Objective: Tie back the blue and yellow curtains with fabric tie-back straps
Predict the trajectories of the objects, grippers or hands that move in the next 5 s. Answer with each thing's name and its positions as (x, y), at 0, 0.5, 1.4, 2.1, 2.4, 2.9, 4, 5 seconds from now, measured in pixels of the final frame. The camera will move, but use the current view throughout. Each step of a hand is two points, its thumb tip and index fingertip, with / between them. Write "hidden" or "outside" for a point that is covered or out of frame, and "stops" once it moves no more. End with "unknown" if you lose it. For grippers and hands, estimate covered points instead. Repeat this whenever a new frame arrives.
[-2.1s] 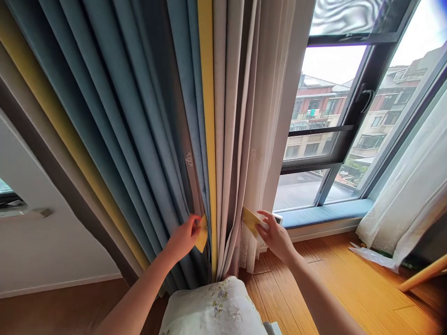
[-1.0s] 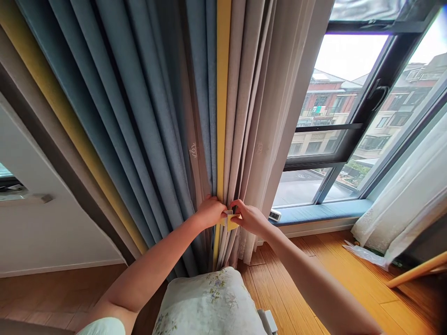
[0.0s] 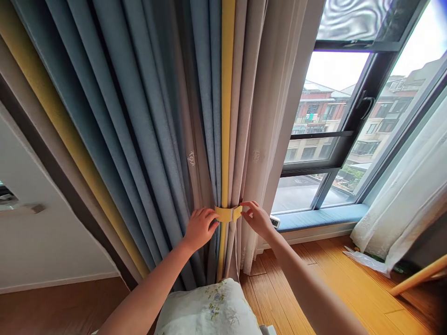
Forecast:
blue, yellow and beige curtain: (126, 149) (126, 149) (116, 142) (120, 141) (126, 142) (126, 142) (126, 146) (127, 148)
left hand: (216, 223)/(220, 218) (162, 257)/(160, 250) (172, 207)/(164, 198) (163, 213)/(160, 209) (179, 213)/(174, 210) (179, 213)/(175, 210) (172, 208)/(157, 202) (179, 215)/(182, 214)
right hand: (244, 213)/(240, 207) (212, 246)/(208, 246) (186, 216)/(179, 210) (193, 208)/(191, 211) (191, 218)/(193, 215) (193, 212)/(193, 207) (187, 204)/(187, 203) (181, 208)/(183, 211)

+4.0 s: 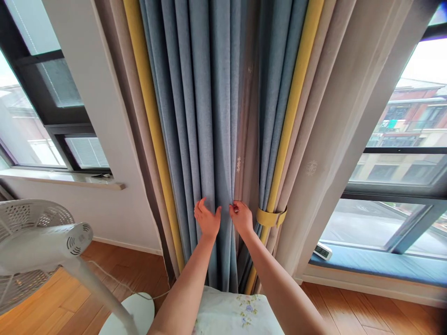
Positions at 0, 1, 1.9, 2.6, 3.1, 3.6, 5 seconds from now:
left hand: (217, 207)/(205, 199) (222, 215)/(224, 215) (218, 214)/(219, 213) (221, 220)/(224, 218) (198, 212)/(198, 211) (217, 215)/(218, 212) (217, 216)/(219, 214)
right hand: (231, 206)/(230, 206) (226, 209)/(226, 212) (224, 209)/(225, 209) (223, 210)/(226, 212) (222, 209)/(224, 211) (221, 209)/(221, 211) (219, 210)/(220, 214)

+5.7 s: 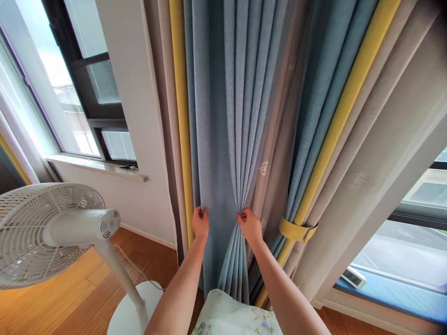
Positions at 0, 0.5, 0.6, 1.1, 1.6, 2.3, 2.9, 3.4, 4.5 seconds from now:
left hand: (206, 209)/(204, 206) (224, 217)/(227, 212) (225, 218)/(228, 212) (210, 219)/(205, 210) (211, 214)/(212, 215) (225, 223)/(227, 223) (190, 205)/(184, 202) (222, 221)/(225, 220) (214, 222)/(218, 221)
right hand: (239, 214)/(241, 216) (230, 211)/(232, 215) (229, 212)/(231, 216) (230, 213)/(234, 215) (229, 211)/(231, 215) (226, 213)/(231, 216) (229, 216)/(232, 216) (230, 215)/(232, 214) (236, 215)/(237, 214)

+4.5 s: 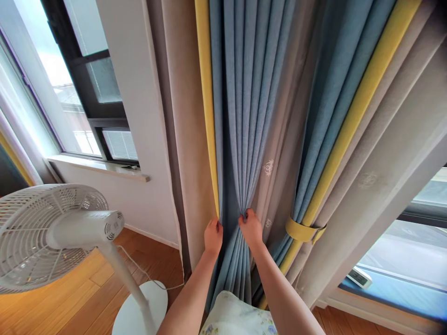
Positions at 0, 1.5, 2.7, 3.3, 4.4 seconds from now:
left hand: (219, 223)/(223, 222) (196, 204)/(196, 207) (191, 208)/(179, 203) (226, 221)/(228, 221) (224, 223)/(225, 214)
right hand: (241, 216)/(242, 215) (234, 215)/(238, 214) (238, 216)/(241, 216) (234, 215)/(237, 216) (229, 220)/(231, 213)

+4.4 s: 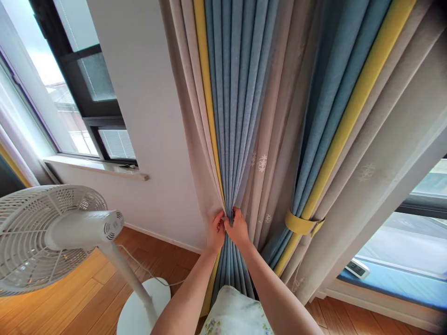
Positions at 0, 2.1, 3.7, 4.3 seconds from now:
yellow fabric tie-back strap: (302, 225) (308, 224) (304, 238) (307, 242)
left hand: (223, 220)/(224, 212) (227, 214)/(227, 212) (229, 215)/(228, 210) (231, 216)/(220, 202)
right hand: (228, 217)/(230, 210) (324, 226)/(325, 224) (317, 241)/(312, 241) (321, 245)/(326, 248)

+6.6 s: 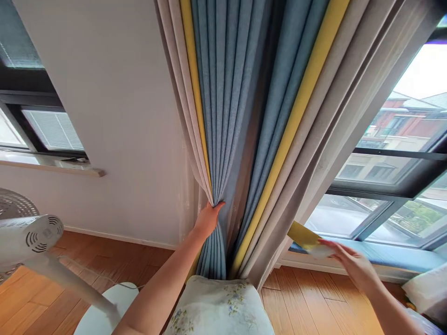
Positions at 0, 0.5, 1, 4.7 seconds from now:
yellow fabric tie-back strap: (306, 237) (286, 230) (262, 222) (249, 210)
blue, yellow and beige curtain: (213, 140) (207, 139) (201, 140) (202, 144)
left hand: (217, 211)/(224, 203) (211, 211)/(193, 198) (205, 216)/(190, 199) (165, 203)/(166, 200)

